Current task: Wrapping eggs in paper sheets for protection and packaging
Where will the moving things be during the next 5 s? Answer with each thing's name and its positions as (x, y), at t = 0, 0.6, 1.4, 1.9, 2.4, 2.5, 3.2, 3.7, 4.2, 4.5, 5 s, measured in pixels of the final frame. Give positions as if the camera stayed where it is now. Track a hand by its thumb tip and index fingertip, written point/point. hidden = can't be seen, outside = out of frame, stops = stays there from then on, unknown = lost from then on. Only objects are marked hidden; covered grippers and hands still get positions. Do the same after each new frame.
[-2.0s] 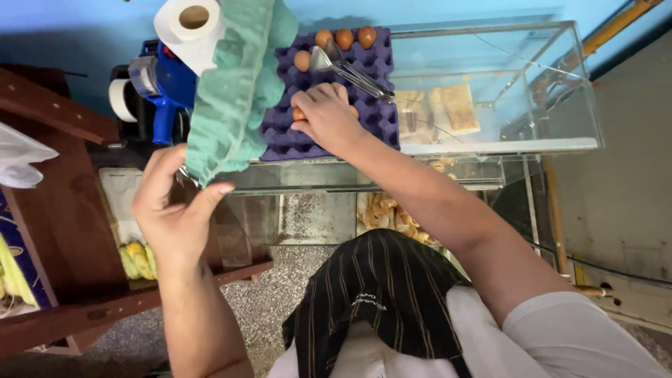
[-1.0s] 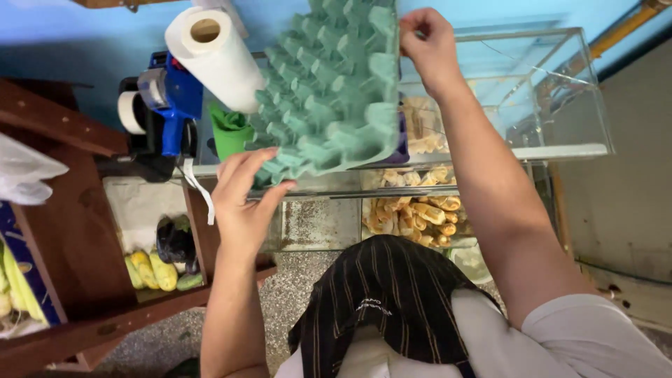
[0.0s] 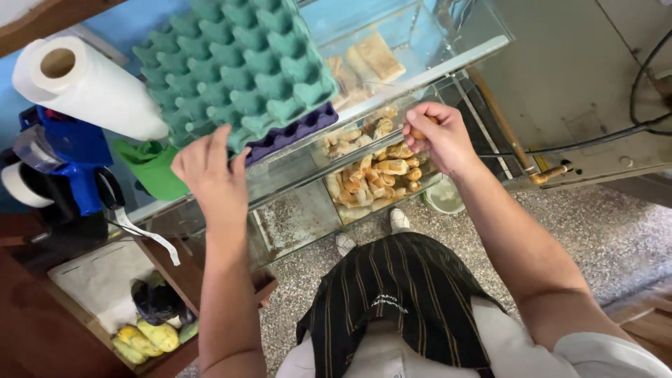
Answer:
empty green egg tray: (236, 71) (215, 83) (238, 82) (256, 69) (271, 72) stops
metal tongs: hidden hidden (418, 26) (276, 101) (170, 166) (211, 201) (185, 160) (184, 112) hidden hidden hidden
brown egg: (420, 130) (443, 111) (474, 85) (361, 133) (361, 126) (361, 125) (361, 118) (384, 118) (435, 166) (445, 213) (591, 314)
left hand: (252, 149)/(225, 130) (233, 171)/(192, 154) (233, 167)/(197, 141) (221, 163)/(187, 148) (161, 194)/(158, 176) (189, 200)/(170, 183) (196, 156)/(208, 169) (202, 124)/(194, 131) (211, 133)/(193, 125) (212, 129)/(199, 129) (422, 194)/(420, 201)
right hand: (408, 115)/(406, 117) (302, 71)/(310, 71) (445, 74)/(451, 83) (331, 133)/(339, 133) (232, 192)/(233, 192) (232, 217)/(231, 213) (346, 109)/(340, 96) (370, 107)/(366, 90) (431, 165)/(424, 147) (443, 200)/(430, 202) (589, 290)/(568, 293)

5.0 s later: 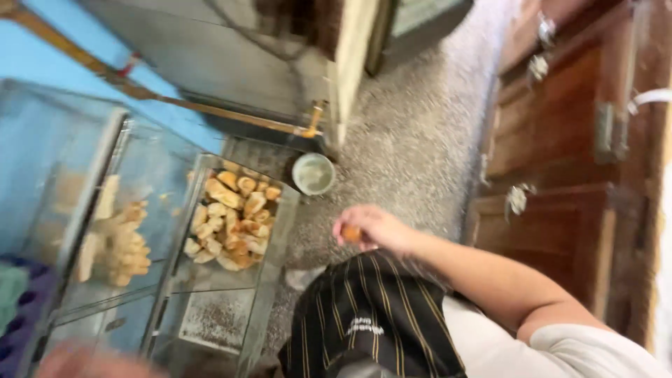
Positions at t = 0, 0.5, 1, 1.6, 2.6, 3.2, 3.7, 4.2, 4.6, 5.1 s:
brown egg: (351, 232) (533, 141) outside outside outside outside hidden hidden hidden hidden
left hand: (122, 309)/(128, 314) (437, 162)/(438, 162) (546, 21)/(548, 23) outside outside outside outside outside outside outside
right hand: (341, 214)/(334, 229) (553, 136)/(523, 122) outside outside outside outside outside outside outside outside

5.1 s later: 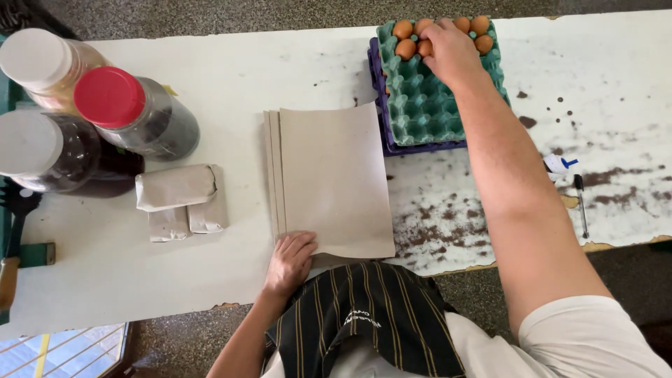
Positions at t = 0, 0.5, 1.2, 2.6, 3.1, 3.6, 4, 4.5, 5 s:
brown egg: hidden (339, 224) (336, 236) (338, 237) (338, 235) (338, 238) (336, 229) (337, 240) (338, 244)
brown egg: (425, 47) (320, 232) hidden (318, 240) (316, 236) (322, 245) stops
brown egg: (405, 48) hidden hidden hidden (363, 222) (357, 232) (352, 226) hidden hidden
left hand: (308, 249)/(315, 246) (317, 252)/(307, 226) (321, 248)/(323, 233) (326, 250)/(336, 236) (325, 250)/(335, 232) (327, 252)/(333, 235) (324, 241)/(331, 228) (326, 259)/(325, 240) (323, 248)/(337, 244)
right hand: (422, 56)/(424, 40) (322, 239)/(321, 216) (335, 248)/(329, 225) unknown

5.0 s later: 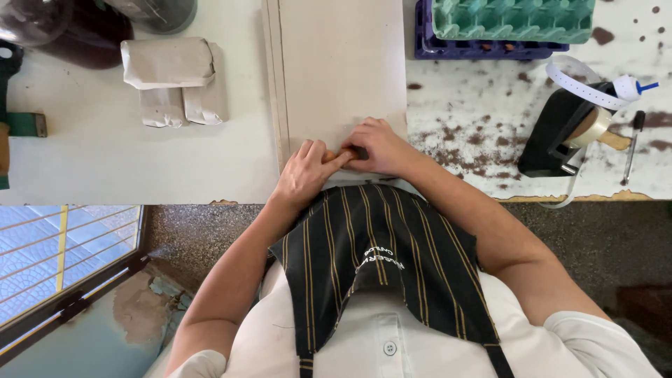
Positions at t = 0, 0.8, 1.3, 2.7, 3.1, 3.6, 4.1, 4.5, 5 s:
left hand: (331, 157)/(346, 153) (336, 162)/(347, 149) (334, 140)/(337, 135) (325, 148)/(323, 120) (323, 141)/(321, 121) (326, 137)/(321, 116) (325, 136)/(322, 119) (326, 135)/(322, 120) (315, 127)/(313, 117)
right hand: (346, 167)/(343, 147) (367, 170)/(362, 141) (372, 133)/(367, 128) (365, 137)/(368, 116) (365, 132)/(364, 111) (364, 121)/(377, 116) (373, 114)/(372, 111) (386, 116)/(375, 118) (381, 127)/(376, 115)

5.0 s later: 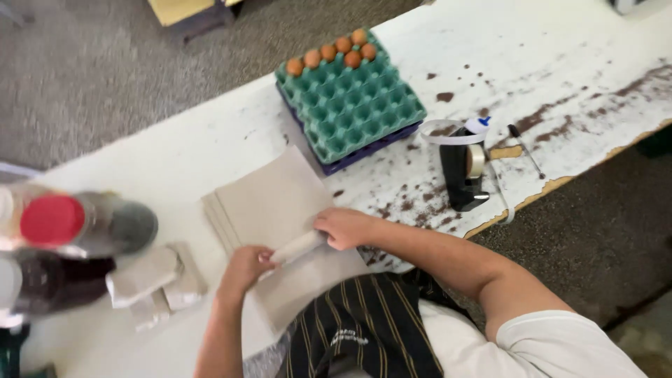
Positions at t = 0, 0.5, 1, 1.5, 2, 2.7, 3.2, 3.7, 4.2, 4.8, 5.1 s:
brown egg: (353, 59) hidden hidden hidden hidden hidden (296, 142) (293, 199) (291, 249) (292, 250) (284, 250)
brown egg: (369, 51) (369, 51) (369, 51) (369, 51) (369, 51) (369, 51) (369, 51) hidden hidden (300, 234) (303, 243)
beige paper sheet: (278, 213) (284, 215) (285, 216) (284, 216) (290, 229) stops
left hand: (278, 263)/(274, 255) (278, 266)/(277, 252) (276, 249)/(274, 246) (290, 266)/(281, 246) (297, 276)/(287, 259) (295, 276)/(290, 258) (297, 273)/(287, 257) (296, 283)/(291, 246) stops
right hand: (327, 237)/(319, 230) (325, 244)/(317, 225) (324, 241)/(314, 225) (318, 249)/(313, 226) (324, 259)/(319, 240) (344, 58)/(355, 34) (301, 154)/(295, 136) (290, 248)/(280, 233) (375, 51)/(379, 51) (307, 242)/(296, 228) (309, 249)/(299, 238)

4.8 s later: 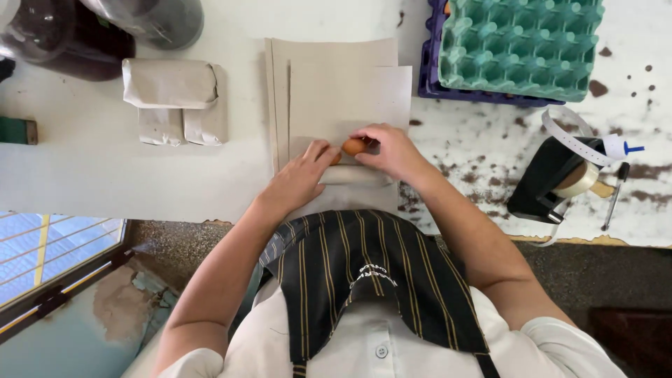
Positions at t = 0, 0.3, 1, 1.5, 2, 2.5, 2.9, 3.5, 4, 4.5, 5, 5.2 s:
brown egg: (354, 147) (349, 156) (343, 157) (344, 155) (347, 158) hidden hidden hidden hidden hidden hidden hidden
brown egg: hidden hidden hidden (409, 71) (368, 159) hidden hidden hidden hidden hidden hidden hidden
left hand: (319, 189)/(335, 153) (320, 188)/(338, 151) (315, 187)/(343, 158) (314, 185)/(344, 157) (318, 188)/(344, 157) (325, 166)/(342, 143) (321, 118)/(328, 120) (326, 126)/(329, 112) (326, 127)/(328, 114) (330, 94)/(332, 83) (320, 101)/(331, 103) (323, 163)/(348, 116)
right hand: (355, 159)/(351, 136) (349, 166)/(345, 147) outside (401, 87)/(404, 59) (361, 184)/(367, 148) (367, 157)/(367, 139) (370, 114)/(372, 119) (367, 125)/(373, 115) (372, 119)/(372, 114) (372, 124)/(368, 100) (370, 124)/(369, 96) (353, 126)/(367, 117)

